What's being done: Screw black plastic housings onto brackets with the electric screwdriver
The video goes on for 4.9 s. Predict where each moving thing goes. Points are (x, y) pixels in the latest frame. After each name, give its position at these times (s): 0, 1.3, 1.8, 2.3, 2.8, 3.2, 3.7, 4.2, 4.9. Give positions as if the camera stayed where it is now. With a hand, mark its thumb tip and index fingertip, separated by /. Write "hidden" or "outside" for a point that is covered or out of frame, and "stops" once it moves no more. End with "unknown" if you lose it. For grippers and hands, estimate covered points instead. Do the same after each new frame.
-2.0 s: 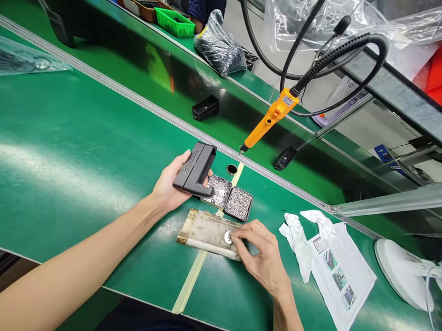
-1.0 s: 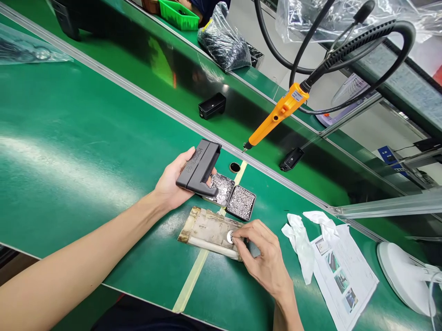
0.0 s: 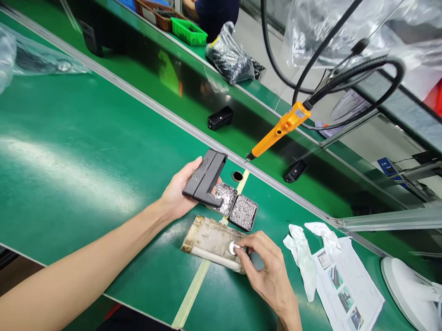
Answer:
black plastic housing: (206, 178) (252, 216) (235, 241) (230, 245) (230, 247) (231, 248) (232, 246) stops
left hand: (203, 159)/(220, 166) (241, 218)/(244, 196) (223, 252)/(228, 227) (216, 249)/(226, 226) (216, 248)/(229, 225) (217, 251)/(230, 227) (212, 190)/(209, 193) (226, 196)/(223, 201) (232, 240)/(229, 250)
right hand: (242, 249)/(238, 249) (277, 242)/(268, 214) (253, 261)/(264, 233) (248, 265)/(257, 237) (252, 266)/(254, 240) (253, 265)/(255, 242) (273, 240)/(262, 227) (268, 237)/(260, 228) (266, 236)/(258, 229)

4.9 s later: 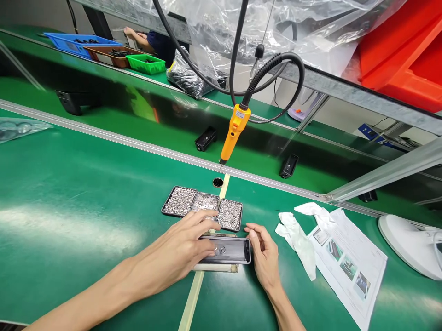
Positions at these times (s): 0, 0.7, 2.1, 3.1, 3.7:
orange electric screwdriver: (234, 133) (234, 133) (232, 131) (249, 168) (239, 170)
left hand: (213, 245)/(214, 254) (209, 262)/(225, 246) (177, 196)/(180, 203) (204, 216)/(204, 214) (204, 219)/(205, 214)
right hand: (252, 231)/(246, 227) (251, 231)/(246, 227) (223, 142)/(236, 130) (239, 162)/(236, 164) (223, 168)/(223, 169)

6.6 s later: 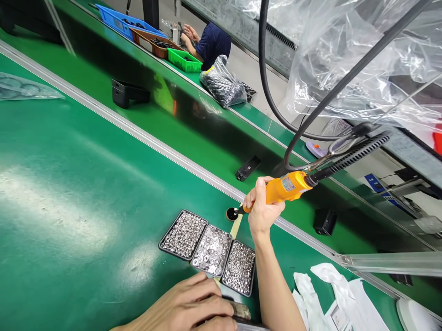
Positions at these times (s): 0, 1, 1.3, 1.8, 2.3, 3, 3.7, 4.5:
black plastic housing: (247, 326) outside outside outside outside outside outside (207, 270)
orange electric screwdriver: (278, 191) (283, 196) (359, 259) hidden hidden hidden hidden (307, 205)
white wiping cloth: (307, 302) (307, 302) (307, 302) (307, 302) (307, 302) (307, 302) (307, 302) (300, 289)
right hand: (261, 179)/(261, 183) (266, 181)/(268, 187) (322, 217)/(317, 219) outside outside outside outside/(353, 317) (315, 304)/(316, 292)

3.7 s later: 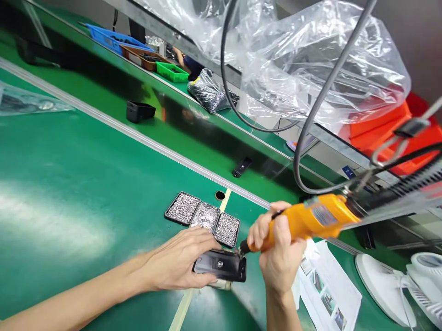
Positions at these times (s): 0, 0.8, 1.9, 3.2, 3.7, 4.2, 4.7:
black plastic housing: (220, 265) (202, 218) (208, 221) (209, 225) (207, 224) (211, 226) (209, 222)
orange electric screwdriver: (300, 223) (244, 155) stops
white wiping cloth: (297, 285) (279, 251) (207, 228) (223, 220) (212, 223) (217, 220) (276, 234)
left hand: (212, 279)/(221, 256) (206, 201)/(219, 210) (209, 205)/(217, 217) (208, 205)/(217, 214) (208, 206)/(210, 220) (209, 210)/(212, 223) (206, 203)/(218, 216)
right hand: (276, 214)/(272, 208) (286, 254)/(288, 248) (212, 235)/(204, 231) (232, 220)/(228, 216) (214, 229)/(208, 229) (217, 227)/(212, 232) (280, 232)/(281, 229)

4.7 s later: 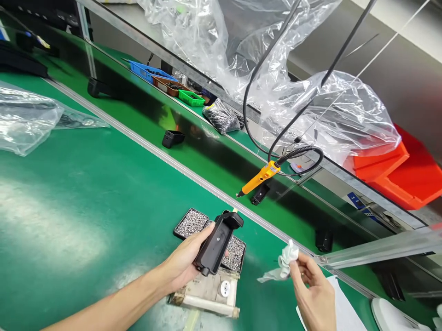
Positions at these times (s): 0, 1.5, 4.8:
black plastic housing: (218, 243) (213, 232) (204, 160)
white wiping cloth: (283, 262) (282, 283) (282, 283)
left hand: (216, 222)/(226, 237) (210, 221)/(223, 228) (172, 138)/(186, 141)
right hand: (288, 261)/(288, 257) (256, 270)/(252, 265) (259, 267)/(253, 262)

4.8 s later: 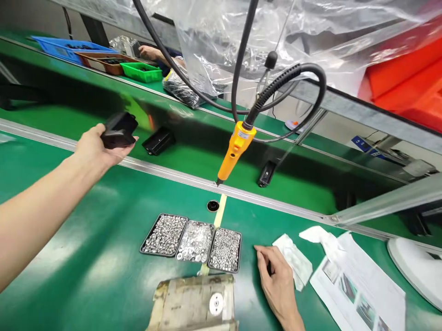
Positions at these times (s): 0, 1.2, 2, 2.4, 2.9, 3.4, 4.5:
black plastic housing: (119, 131) (139, 234) (123, 248) (129, 244) (125, 248) (120, 253) hidden
left hand: (107, 128)/(128, 128) (151, 213)/(166, 203) (152, 214)/(170, 205) (151, 214)/(169, 205) (152, 214)/(171, 205) (152, 215)/(172, 205) (166, 233)/(185, 219)
right hand: (261, 253)/(254, 248) (232, 247)/(229, 250) (227, 305)/(218, 306) (224, 308)/(215, 304) (223, 306)/(216, 309) (224, 304)/(216, 306) (188, 284)/(177, 268)

